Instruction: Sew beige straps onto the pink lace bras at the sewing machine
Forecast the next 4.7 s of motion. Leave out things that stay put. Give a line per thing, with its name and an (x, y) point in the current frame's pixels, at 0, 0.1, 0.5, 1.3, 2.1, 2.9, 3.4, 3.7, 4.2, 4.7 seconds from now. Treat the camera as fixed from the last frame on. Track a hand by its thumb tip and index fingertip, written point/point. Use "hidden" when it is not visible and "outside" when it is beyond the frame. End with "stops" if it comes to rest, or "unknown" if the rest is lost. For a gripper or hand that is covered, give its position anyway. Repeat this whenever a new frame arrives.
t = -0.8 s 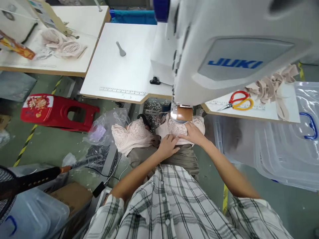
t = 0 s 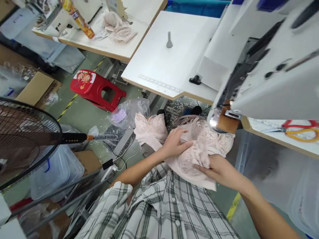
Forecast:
pink lace bra: (195, 158) (213, 171) (237, 170) (237, 165) (227, 171) (233, 164) (227, 145) (220, 144) (222, 148) (220, 145)
beige strap: hidden hidden hidden (286, 158) (251, 152) (263, 139) (244, 126) (233, 125) (230, 123) hidden
left hand: (194, 145)/(189, 148) (213, 146)/(204, 149) (239, 149)/(222, 152) (230, 152)/(240, 144) (260, 165)/(245, 180) (258, 151)/(251, 166) (221, 126)/(225, 119) (217, 126)/(226, 120) (230, 133)/(237, 132) (228, 124)/(233, 124)
right hand: (190, 163)/(204, 171) (218, 174)/(228, 184) (318, 102)/(311, 105) (298, 169)/(291, 161) (288, 155)/(234, 147) (273, 136)/(247, 134) (252, 114)/(253, 115) (246, 105)/(245, 105) (239, 103)/(241, 105) (240, 101)/(243, 106)

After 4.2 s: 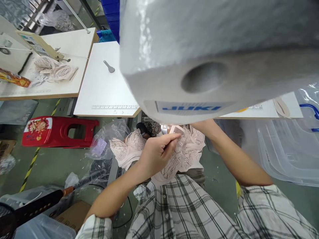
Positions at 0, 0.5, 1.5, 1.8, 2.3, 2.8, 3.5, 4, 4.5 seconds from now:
pink lace bra: (175, 155) (173, 154) (175, 153) (177, 151) (175, 149) (181, 145) (179, 144) (184, 143) (181, 142)
left hand: (175, 140)/(182, 135) (172, 131)/(178, 128) (173, 132)/(178, 129) (169, 134)/(174, 132) (164, 133)/(169, 132) (177, 141)/(175, 130) (179, 142)/(181, 129) (180, 141)/(181, 128) (169, 136)/(166, 124)
right hand: (175, 109)/(178, 109) (172, 108)/(178, 110) (177, 109)/(184, 111) (176, 109)/(176, 109) (175, 109)/(175, 109) (178, 108)/(179, 109) (177, 106)/(176, 107) unknown

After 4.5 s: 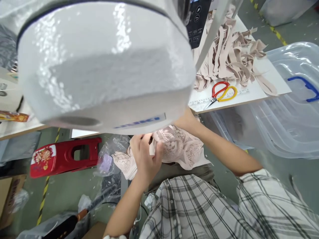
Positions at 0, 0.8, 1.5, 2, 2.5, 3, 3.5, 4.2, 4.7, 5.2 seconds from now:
pink lace bra: (172, 145) (170, 150) (178, 165) (187, 150) (178, 150) (176, 157) (178, 160) (176, 159) (178, 159) (175, 162)
beige strap: hidden (170, 127) (171, 131) (211, 127) (230, 135) (176, 158) (177, 153) (171, 164) (174, 155) (172, 153)
left hand: (159, 141)/(153, 130) (153, 134)/(150, 136) (176, 149)/(174, 154) (172, 165)/(165, 170) (151, 139)/(152, 143) (174, 160)/(176, 157) (171, 156)/(175, 157) (166, 161)/(170, 164) (172, 153)/(174, 152) (167, 154)/(170, 155)
right hand: (163, 110)/(160, 109) (165, 112)/(164, 112) (170, 117)/(175, 119) (221, 117)/(228, 121) (262, 104)/(264, 114) (176, 162)/(178, 159) (180, 152)/(180, 153) (174, 168)/(174, 171) (175, 161)/(172, 164) (176, 153)/(173, 155)

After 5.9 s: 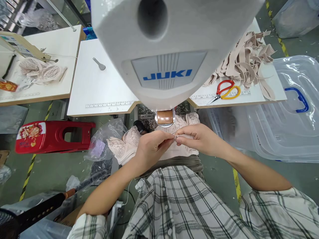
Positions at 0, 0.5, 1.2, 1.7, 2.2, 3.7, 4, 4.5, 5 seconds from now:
pink lace bra: (178, 145) (176, 143) (173, 135) (171, 133) (176, 128) (173, 128) (171, 147) (150, 145) (163, 146)
beige strap: (177, 138) (174, 130) (168, 120) (169, 119) hidden hidden (197, 141) (171, 140) (156, 139)
left hand: (173, 138)/(174, 140) (171, 131)/(170, 136) (154, 126)/(163, 120) (151, 125)/(162, 121) (158, 121)/(162, 119) (156, 121)/(154, 121) (157, 136)/(160, 144) (134, 134)/(135, 135) (151, 134)/(156, 136)
right hand: (176, 139)/(175, 143) (175, 129)/(173, 132) (168, 120)/(164, 115) (173, 124)/(175, 109) (175, 110)/(174, 113) (175, 114)/(175, 111) (167, 146)/(169, 150) (142, 126)/(148, 127) (157, 136)/(155, 130)

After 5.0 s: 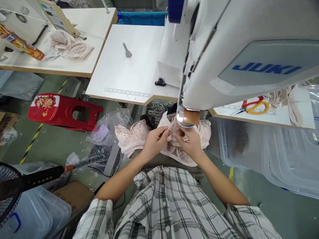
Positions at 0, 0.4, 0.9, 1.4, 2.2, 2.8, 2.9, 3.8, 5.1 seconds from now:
red and yellow scissors: (252, 107) (252, 107) (266, 102) (245, 137) (202, 150) (191, 146) (193, 148) (241, 103) hidden
pink lace bra: (178, 145) (183, 146) (197, 147) (190, 146) (186, 146) (182, 146) (182, 146) (189, 146) (202, 131)
beige strap: (172, 136) (177, 134) (183, 138) (191, 141) hidden hidden hidden (189, 142) hidden
left hand: (169, 130)/(172, 134) (173, 132)/(176, 136) (181, 132)/(177, 138) (182, 128)/(180, 135) (178, 126)/(175, 135) (176, 128)/(174, 137) (176, 127)/(174, 137) (183, 136)/(175, 141) (189, 118)/(191, 115)
right hand: (174, 134)/(172, 127) (176, 132)/(176, 130) (247, 115)/(237, 105) (240, 136)/(239, 133) (200, 154)/(200, 147) (188, 149)/(187, 141) (189, 149)/(187, 142) (192, 154)/(188, 142) (198, 102)/(203, 104)

